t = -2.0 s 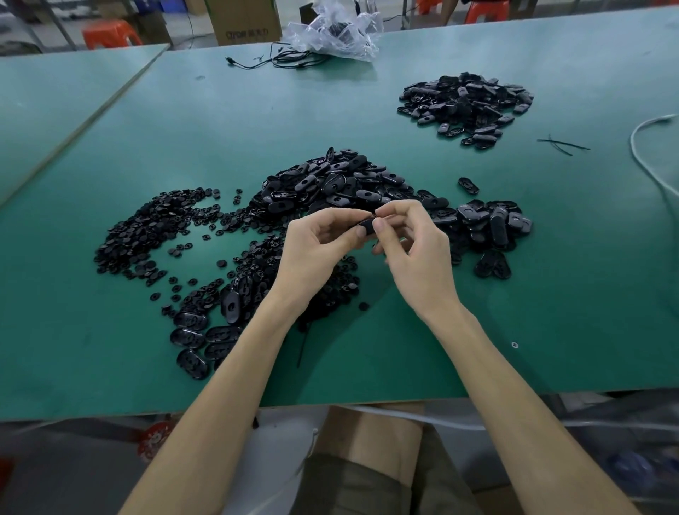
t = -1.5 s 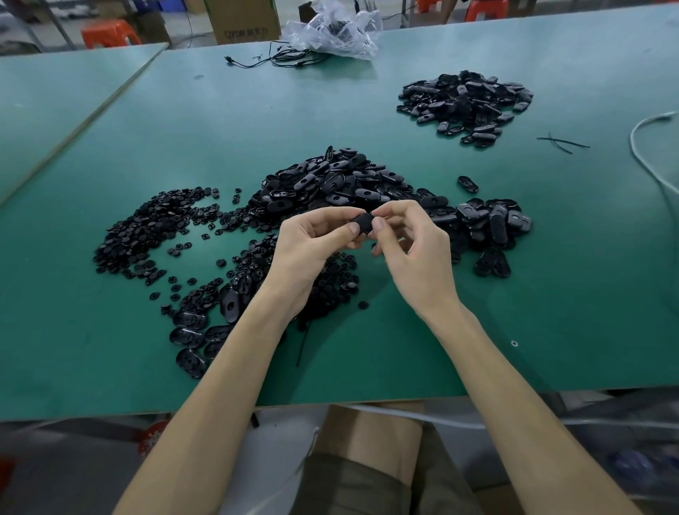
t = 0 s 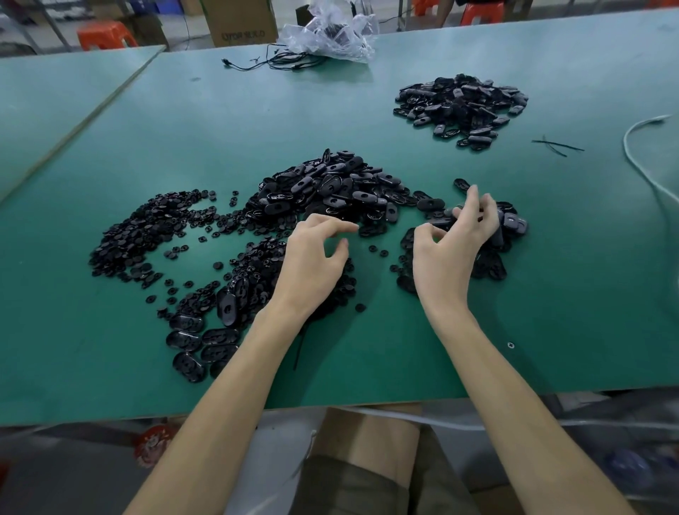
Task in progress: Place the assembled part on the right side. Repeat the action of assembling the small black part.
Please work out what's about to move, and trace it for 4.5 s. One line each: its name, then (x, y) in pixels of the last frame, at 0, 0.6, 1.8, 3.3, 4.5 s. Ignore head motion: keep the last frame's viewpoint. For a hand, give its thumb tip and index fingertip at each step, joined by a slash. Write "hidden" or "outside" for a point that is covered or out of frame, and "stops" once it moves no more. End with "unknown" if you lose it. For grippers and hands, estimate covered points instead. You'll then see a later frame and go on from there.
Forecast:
black oval plastic part: hidden hidden (383, 220) (373, 222) (359, 231)
left hand: (343, 241)/(355, 227) (360, 246)/(371, 239) (350, 231)/(355, 239) (353, 235)/(353, 230) (356, 235)/(348, 228)
right hand: (430, 228)/(471, 187) (395, 239)/(382, 210) (394, 222)/(393, 212) (381, 230)/(376, 211) (369, 241)/(360, 226)

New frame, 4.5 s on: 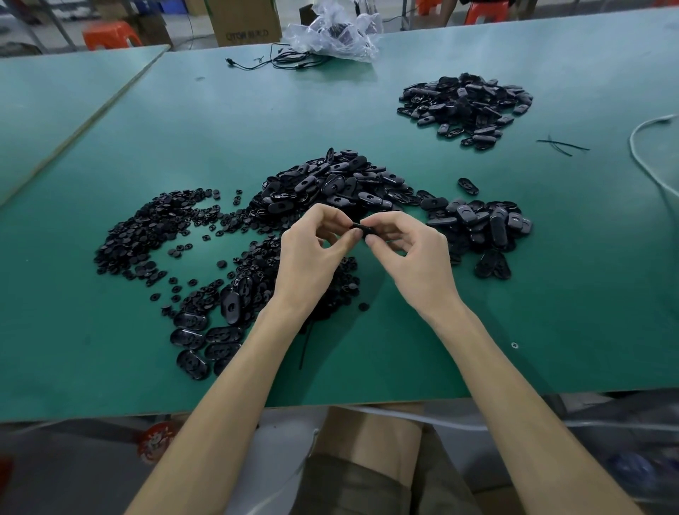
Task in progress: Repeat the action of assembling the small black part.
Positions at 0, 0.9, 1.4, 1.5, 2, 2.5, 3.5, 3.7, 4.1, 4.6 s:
black oval plastic part: (362, 229) (358, 224) (368, 232) (368, 231) (367, 229) (363, 234) (365, 233) (364, 236) (394, 215) hidden
left hand: (359, 233)/(351, 227) (357, 225)/(356, 209) (364, 235)/(362, 222) (363, 235)/(363, 222) (363, 235)/(366, 222) (357, 240)/(368, 226) (357, 236)/(360, 221) (353, 239)/(360, 228) (349, 231)/(358, 213) (363, 249)/(368, 234)
right hand: (372, 240)/(363, 224) (371, 230)/(366, 226) (377, 229)/(372, 223) (377, 228)/(373, 222) (379, 228)/(372, 221) (373, 233)/(369, 226) (377, 234)/(365, 227) (375, 236)/(362, 232) (407, 220)/(398, 202) (430, 232)/(464, 193)

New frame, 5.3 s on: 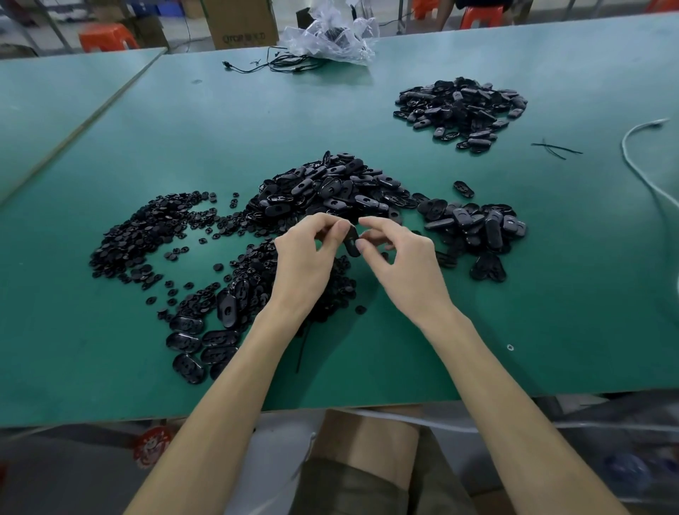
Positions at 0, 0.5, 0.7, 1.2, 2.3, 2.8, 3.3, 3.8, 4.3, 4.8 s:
black oval plastic part: (351, 240) (368, 234) (366, 235) (364, 236) (363, 232) (362, 239) (363, 241) (356, 234) (358, 229) (360, 228)
left hand: (343, 221)/(348, 226) (361, 247)/(341, 252) (362, 248)/(340, 255) (354, 241)/(344, 250) (346, 232)/(347, 220) (354, 233)/(355, 221) (358, 236)/(355, 223) (346, 237)/(343, 217) (351, 237)/(347, 212) (356, 236)/(351, 209)
right hand: (361, 242)/(359, 219) (378, 234)/(371, 227) (378, 234)/(369, 228) (376, 236)/(368, 230) (372, 239)/(368, 228) (370, 241)/(365, 232) (366, 236)/(366, 238) (368, 237)/(368, 241) (370, 236)/(369, 239) (369, 233)/(372, 236)

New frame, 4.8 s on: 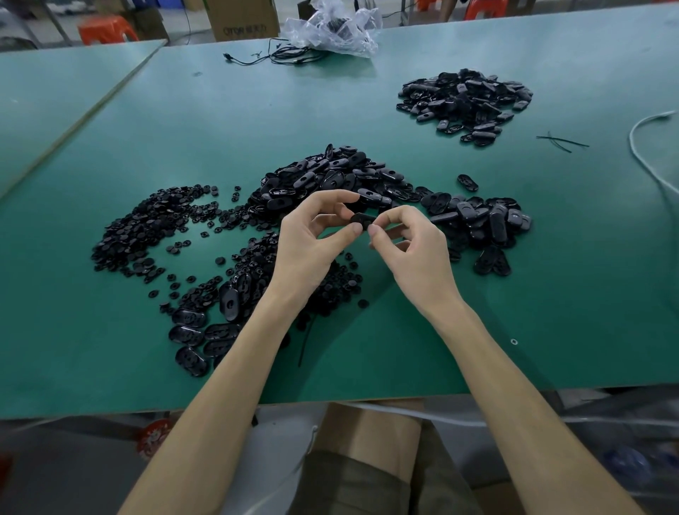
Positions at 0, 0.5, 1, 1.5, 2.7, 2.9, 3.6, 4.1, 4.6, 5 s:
left hand: (358, 229)/(354, 201) (361, 230)/(360, 201) (362, 231)/(362, 205) (362, 232)/(362, 210) (356, 227)/(356, 210) (356, 224)/(357, 207) (359, 229)/(366, 213) (360, 231)/(367, 220) stops
right hand: (372, 226)/(374, 229) (373, 225)/(376, 226) (376, 223)/(382, 216) (373, 222)/(374, 218) (377, 221)/(365, 212) (383, 216)/(368, 200) (387, 215)/(379, 205) (386, 218)/(376, 209) stops

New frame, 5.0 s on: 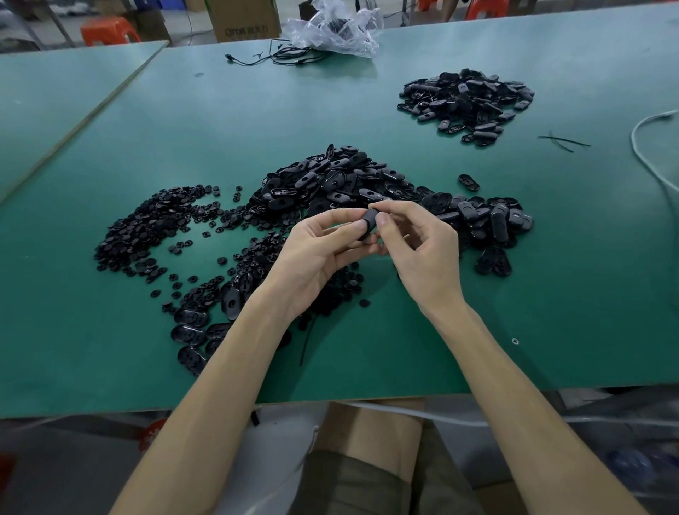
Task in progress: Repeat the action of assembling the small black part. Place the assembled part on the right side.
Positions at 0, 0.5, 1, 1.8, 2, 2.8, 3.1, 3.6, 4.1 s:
left hand: (360, 230)/(366, 222) (359, 230)/(365, 221) (359, 229)/(365, 222) (361, 232)/(366, 221) (359, 231)/(362, 220) (349, 234)/(343, 199) (349, 236)/(344, 212) (354, 238)/(342, 216) (340, 233)/(342, 214)
right hand: (383, 218)/(374, 208) (382, 219)/(373, 209) (381, 219)/(372, 210) (377, 227)/(365, 212) (377, 226)/(365, 215) (441, 222)/(485, 190) (420, 217)/(428, 193) (371, 240)/(370, 216) (368, 235)/(365, 221)

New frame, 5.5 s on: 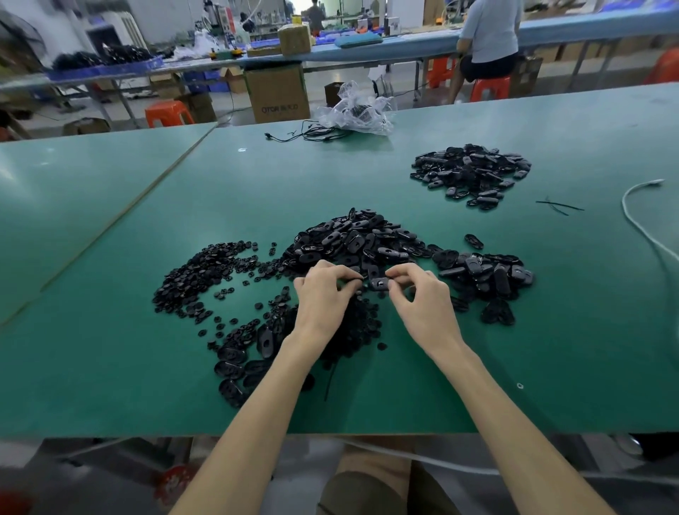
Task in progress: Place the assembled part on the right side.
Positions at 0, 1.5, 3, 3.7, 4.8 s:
left hand: (360, 281)/(362, 277) (367, 285)/(367, 280) (375, 287)/(359, 275) (370, 287)/(369, 290) (362, 280)/(373, 279)
right hand: (390, 283)/(386, 275) (383, 285)/(386, 283) (376, 288)/(377, 285) (379, 285)/(378, 278) (383, 282)/(380, 276)

